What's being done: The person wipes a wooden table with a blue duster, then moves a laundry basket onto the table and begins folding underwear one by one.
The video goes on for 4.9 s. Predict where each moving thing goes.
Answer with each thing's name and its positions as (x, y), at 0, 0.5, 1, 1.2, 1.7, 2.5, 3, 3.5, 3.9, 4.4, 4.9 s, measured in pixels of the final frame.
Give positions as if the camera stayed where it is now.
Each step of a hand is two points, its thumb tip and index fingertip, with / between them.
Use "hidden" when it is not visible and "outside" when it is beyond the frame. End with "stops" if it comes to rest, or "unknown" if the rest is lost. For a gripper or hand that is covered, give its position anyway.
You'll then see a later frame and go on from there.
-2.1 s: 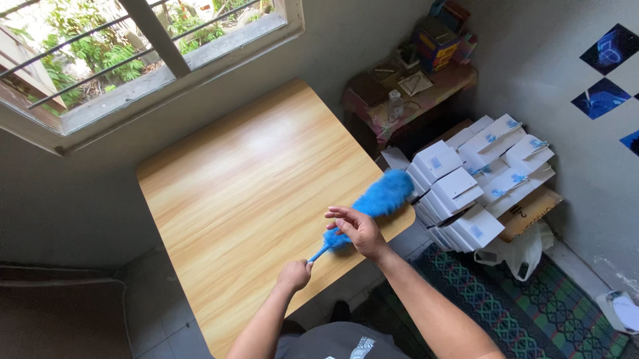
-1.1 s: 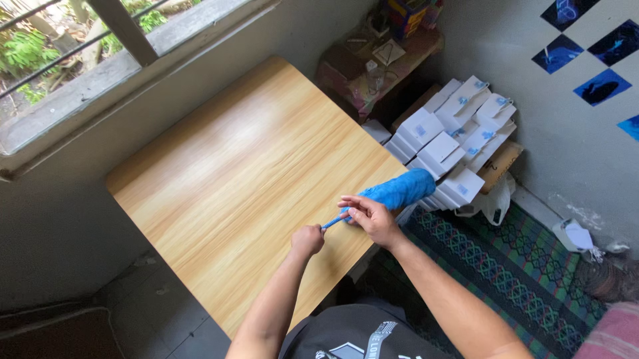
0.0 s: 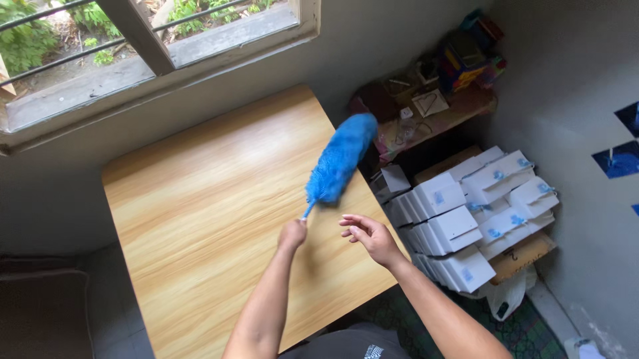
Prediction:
blue fluffy duster: (336, 168) (161, 235) (308, 188) (349, 194) (164, 237) (256, 220) (282, 253) (284, 272) (335, 318) outside outside
left hand: (305, 217)/(303, 225) (194, 288)/(211, 301) (301, 254)/(300, 261) (309, 251)/(307, 259) (202, 281)/(219, 294) (220, 287)/(219, 298) (236, 318)/(233, 322) (239, 328)/(235, 334) outside outside outside
right hand: (353, 227)/(345, 217) (339, 211)/(327, 200) (312, 210)/(302, 181) (327, 205)/(316, 180) (346, 208)/(334, 191) (311, 296)/(307, 273) outside/(287, 338) outside outside outside outside

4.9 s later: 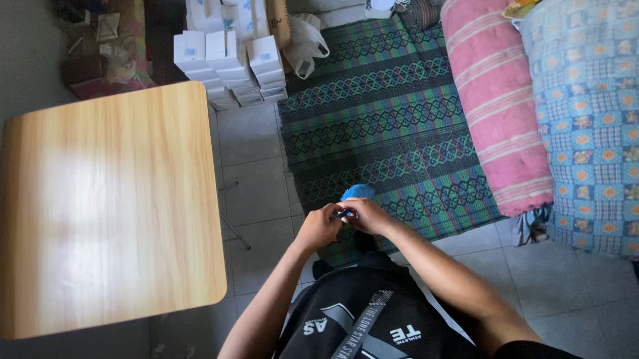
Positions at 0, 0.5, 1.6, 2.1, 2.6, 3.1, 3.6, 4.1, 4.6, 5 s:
blue fluffy duster: (354, 197) (380, 189) (470, 93) (468, 25) (488, 7) outside outside outside outside outside
left hand: (337, 222)/(342, 209) (369, 188)/(365, 179) (446, 98)/(446, 100) (443, 54)/(444, 61) (465, 30)/(464, 34) (491, 11)/(493, 14) (466, 2)/(468, 7) outside outside outside
right hand: (345, 219)/(336, 207) (377, 192)/(372, 181) (454, 114)/(453, 103) (451, 70)/(449, 70) (471, 47)/(469, 42) (504, 34)/(504, 27) (498, 10)/(495, 6) outside outside outside

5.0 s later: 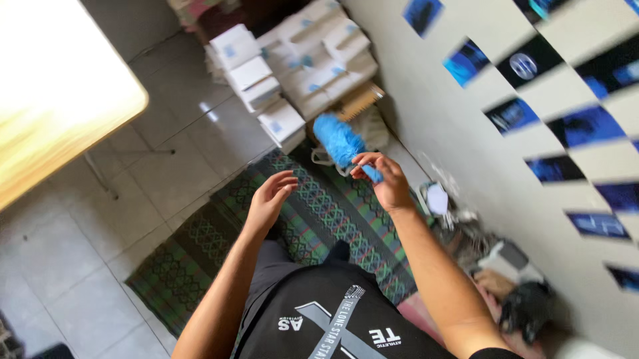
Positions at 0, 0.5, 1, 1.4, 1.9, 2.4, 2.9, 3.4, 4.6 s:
blue fluffy duster: (342, 143) (261, 44) (245, 80) (241, 62) (246, 80) (246, 75) (246, 75) hidden hidden
left hand: (289, 186)/(291, 172) (229, 154)/(232, 144) (194, 122)/(199, 116) (206, 121)/(208, 115) (207, 127)/(206, 122) (155, 138)/(119, 134) outside/(147, 348) outside/(119, 358) outside
right hand: (378, 161)/(365, 164) (297, 128)/(298, 105) (283, 127)/(284, 120) (275, 120)/(275, 113) (275, 127)/(278, 112) (182, 135)/(180, 146) (51, 348)/outside (170, 356)/outside outside

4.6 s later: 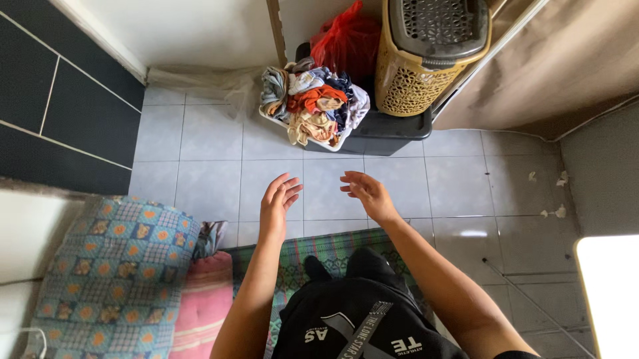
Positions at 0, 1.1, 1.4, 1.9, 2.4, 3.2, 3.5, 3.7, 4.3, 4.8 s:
white laundry basket of clothes: (313, 106) (313, 106) (313, 106) (313, 106) (313, 106) (313, 106) (313, 106) (313, 106) (313, 106) (324, 80)
bunch of grey-blue and tan underwear: (274, 90) (274, 90) (274, 90) (274, 90) (274, 90) (274, 90) (274, 90) (274, 90) (274, 90) (271, 113)
left hand: (282, 186)/(288, 175) (256, 74)/(261, 73) (271, 74)/(277, 73) (285, 87)/(289, 86) (285, 84)/(276, 76) (279, 99)/(275, 90) (281, 99)/(278, 99) (289, 105)/(290, 104) (266, 90)/(259, 79) (266, 97)/(268, 96)
right hand: (353, 183)/(347, 175) (317, 82)/(314, 79) (340, 93)/(337, 91) (310, 117)/(308, 111) (320, 91)/(321, 84) (306, 101)/(306, 92) (331, 109)/(332, 101) (336, 113)/(339, 105) (360, 131)/(365, 121) (363, 138)/(363, 136)

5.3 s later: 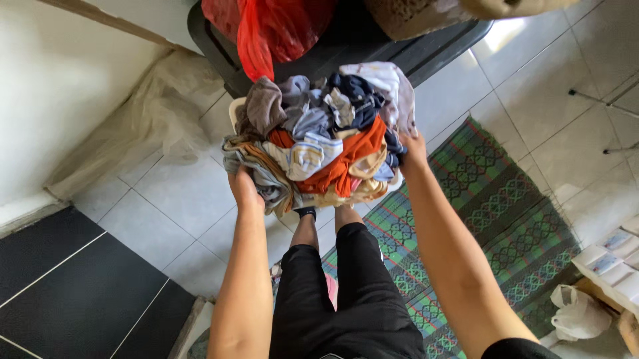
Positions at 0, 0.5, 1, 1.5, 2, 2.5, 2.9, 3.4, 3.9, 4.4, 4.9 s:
white laundry basket of clothes: (319, 138) (334, 165) (340, 183) (308, 271) (349, 307) outside outside outside outside outside outside
bunch of grey-blue and tan underwear: (260, 172) (268, 180) (269, 172) (243, 215) (286, 228) (405, 263) (520, 244) outside outside outside outside
left hand: (245, 161)/(243, 151) (262, 158)/(258, 147) (275, 142)/(277, 133) (292, 139)/(302, 132) (347, 129)/(353, 130) (439, 135)/(441, 138) (516, 121)/(515, 124) outside outside outside outside
right hand: (399, 135)/(399, 123) (410, 165)/(412, 155) (420, 192)/(428, 179) (435, 252)/(444, 240) (455, 305)/(457, 299) (538, 354)/(541, 349) (567, 350)/(564, 349) outside outside outside outside

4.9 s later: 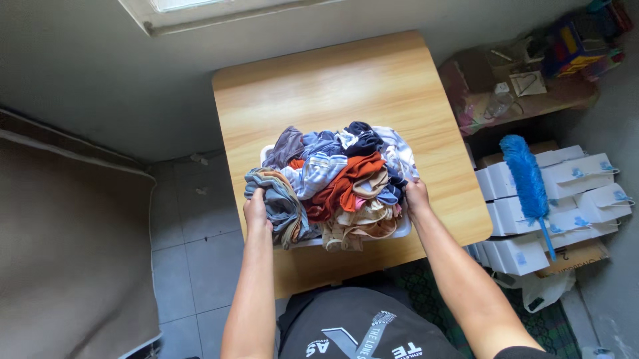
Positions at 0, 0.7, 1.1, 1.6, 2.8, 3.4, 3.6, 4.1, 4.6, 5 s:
white laundry basket of clothes: (332, 185) (310, 121) (305, 100) (296, 93) stops
bunch of grey-blue and tan underwear: (278, 203) (262, 146) (264, 131) (250, 124) (250, 124) (250, 124) (250, 124) (250, 124) (253, 119) (249, 125)
left hand: (262, 186)/(266, 183) (250, 147)/(251, 143) (245, 132)/(248, 131) (269, 188)/(260, 184) (300, 191)/(301, 172) (271, 214)/(276, 198) (273, 209)/(278, 195) (266, 182)/(260, 168) (261, 147)/(243, 126) (246, 146)/(248, 146)
right hand: (396, 178)/(395, 174) (371, 104)/(368, 101) (366, 85)/(364, 86) (392, 143)/(394, 133) (343, 194)/(342, 171) (314, 218)/(316, 193) (322, 203)/(322, 184) (308, 178)/(304, 166) (286, 148)/(290, 133) (280, 140)/(283, 131)

